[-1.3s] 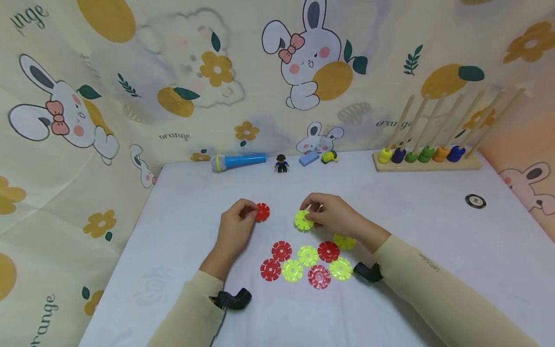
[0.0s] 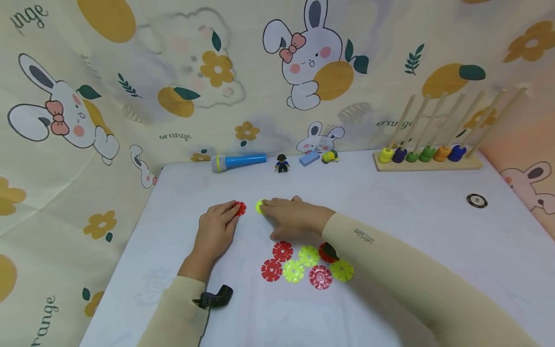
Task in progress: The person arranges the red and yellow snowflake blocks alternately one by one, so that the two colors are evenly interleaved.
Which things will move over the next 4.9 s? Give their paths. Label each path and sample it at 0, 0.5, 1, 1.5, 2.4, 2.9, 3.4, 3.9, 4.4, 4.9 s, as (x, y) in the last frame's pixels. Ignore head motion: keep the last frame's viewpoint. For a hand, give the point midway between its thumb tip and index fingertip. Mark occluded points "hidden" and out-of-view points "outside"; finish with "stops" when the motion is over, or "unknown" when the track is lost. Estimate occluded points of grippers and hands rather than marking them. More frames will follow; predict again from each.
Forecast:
red snowflake disc: (328, 253) (328, 253) (328, 253) (328, 253) (328, 253) (328, 253) (329, 247) (298, 212) (292, 211) (273, 204)
left hand: (244, 211) (243, 211) (245, 211) (244, 210) (271, 222) (270, 221) unknown
right hand: (270, 223) (262, 222) (258, 224) unknown

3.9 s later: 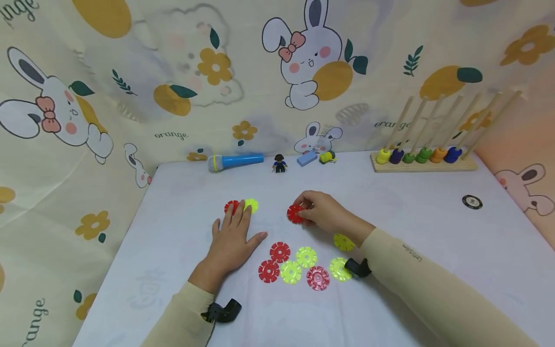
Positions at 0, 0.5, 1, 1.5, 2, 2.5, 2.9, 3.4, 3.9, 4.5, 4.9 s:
red snowflake disc: (297, 213) (290, 212) (271, 205) stops
yellow snowflake disc: (344, 241) (344, 241) (344, 241) (344, 241) (344, 241) (344, 241) (344, 241) (342, 236) (306, 206) (294, 200) (286, 199)
right hand: (301, 210) (295, 221) (276, 219) (267, 218) (269, 210) (336, 216) (353, 237) (346, 231) (314, 203) (300, 219) (291, 219)

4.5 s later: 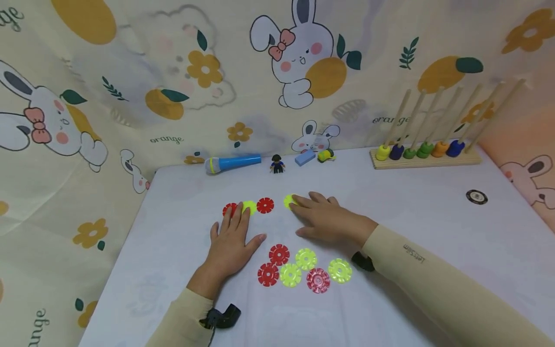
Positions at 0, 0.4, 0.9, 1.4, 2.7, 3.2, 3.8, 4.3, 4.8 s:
red snowflake disc: (279, 254) (279, 254) (279, 254) (279, 254) (296, 238) (312, 199) (300, 197) stops
right hand: (298, 220) (289, 220) (287, 222) (284, 209) (300, 229) (320, 202) (308, 211) (307, 209) (314, 205)

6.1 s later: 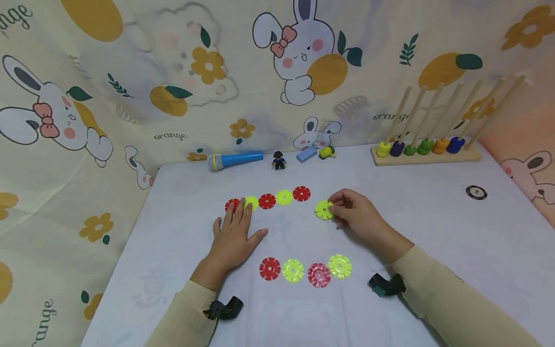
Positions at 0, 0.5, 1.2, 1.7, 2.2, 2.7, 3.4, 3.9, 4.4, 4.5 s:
yellow snowflake disc: (324, 210) (328, 188) (318, 191) stops
red snowflake disc: (318, 275) (318, 275) (318, 275) (318, 275) (318, 275) (318, 275) (318, 275) (316, 274) (341, 209) (345, 195)
right hand: (334, 204) (335, 193) (320, 202) (319, 203) (319, 206) (319, 201) (324, 258) (325, 270) (350, 202) (355, 192)

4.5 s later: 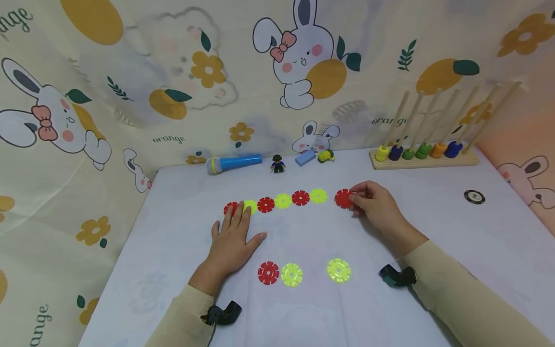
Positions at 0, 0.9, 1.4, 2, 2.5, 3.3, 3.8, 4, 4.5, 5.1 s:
red snowflake disc: (344, 199) (335, 192) stops
yellow snowflake disc: (339, 270) (339, 270) (339, 270) (339, 270) (339, 273) (357, 216) (368, 191) (365, 190) (356, 188) (353, 189)
right hand: (354, 195) (336, 209) (338, 203) (352, 235) (345, 273) (366, 212) (376, 192) (367, 200) (356, 202) (355, 204)

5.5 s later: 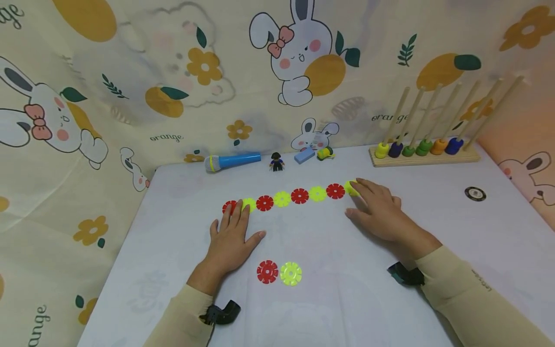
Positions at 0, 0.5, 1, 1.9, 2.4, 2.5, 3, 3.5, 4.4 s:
red snowflake disc: (267, 272) (267, 272) (267, 272) (379, 187) (370, 183) stops
right hand: (352, 198) (301, 235) (270, 273) (386, 182) (372, 195) (371, 195) (372, 197) (354, 195) (300, 274)

